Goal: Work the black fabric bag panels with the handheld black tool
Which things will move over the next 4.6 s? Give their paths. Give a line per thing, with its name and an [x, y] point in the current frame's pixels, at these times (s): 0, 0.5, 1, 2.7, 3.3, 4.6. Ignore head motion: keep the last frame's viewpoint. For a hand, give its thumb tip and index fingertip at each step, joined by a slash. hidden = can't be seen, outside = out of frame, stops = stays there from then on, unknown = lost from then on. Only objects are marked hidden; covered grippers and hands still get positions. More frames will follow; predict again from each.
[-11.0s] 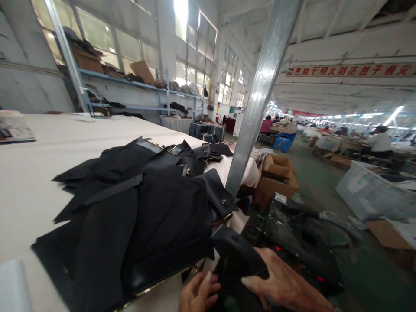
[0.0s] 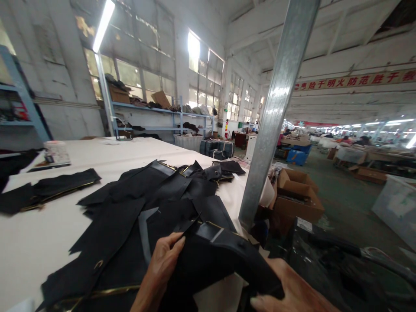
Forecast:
black handheld tool with hose: [246, 259] [211, 242] [210, 252] hidden [199, 227] [257, 238]
black fabric panel with gold zipper: [198, 256] [189, 268] [186, 273] [184, 238] [178, 249] [177, 222]
left hand: [188, 236]/[193, 237] [186, 243]/[191, 239] [185, 243]/[188, 236] [178, 219]/[177, 210] [182, 227]/[184, 217] [180, 224]/[193, 211]
right hand: [254, 302]/[247, 272] [218, 265]/[222, 263] [215, 288]/[215, 266] unknown

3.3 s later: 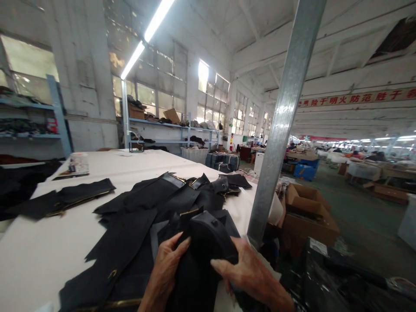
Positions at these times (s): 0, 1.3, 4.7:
black handheld tool with hose: [213, 238] [269, 252] [228, 258]
black fabric panel with gold zipper: [192, 260] [190, 233] [181, 249]
left hand: [196, 238]/[197, 228] [192, 235]/[204, 223] [165, 226]/[164, 228]
right hand: [215, 262]/[216, 261] [271, 280]/[277, 289] [235, 283]/[236, 281]

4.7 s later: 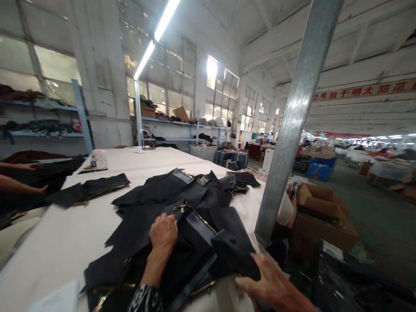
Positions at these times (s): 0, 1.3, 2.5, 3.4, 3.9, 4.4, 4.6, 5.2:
black handheld tool with hose: [234, 255] [222, 239] [211, 218] [264, 251] [265, 299] [247, 300] [247, 283] [242, 280]
black fabric panel with gold zipper: [188, 243] [195, 249] [193, 252] [203, 219] [205, 229] [203, 225] stops
left hand: [174, 219]/[173, 221] [184, 228]/[190, 230] [187, 230]/[194, 236] [210, 241]/[218, 244] [211, 262]/[222, 244] [228, 242]/[225, 241] [227, 243]/[223, 241] [217, 237]/[220, 243]
right hand: [240, 279]/[242, 277] [225, 265]/[228, 257] [209, 233]/[214, 240] [268, 280]/[270, 286] outside/[274, 308] outside outside outside

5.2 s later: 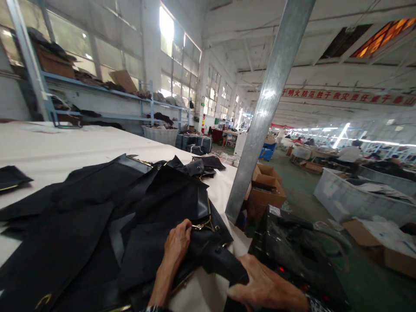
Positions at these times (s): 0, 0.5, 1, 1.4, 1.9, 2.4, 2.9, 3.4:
black handheld tool with hose: [221, 261] [230, 252] [243, 235] [226, 236] [225, 228] [225, 220] [231, 241] [227, 258]
black fabric panel with gold zipper: [170, 217] [171, 215] [176, 215] [175, 219] [174, 219] [173, 219] [178, 225] [168, 240]
left hand: [190, 226]/[193, 231] [190, 226]/[190, 220] [189, 247]/[197, 236] [189, 251]/[198, 238] unknown
right hand: [231, 291]/[232, 289] [239, 283]/[236, 277] [253, 263]/[254, 264] [235, 261]/[246, 267] unknown

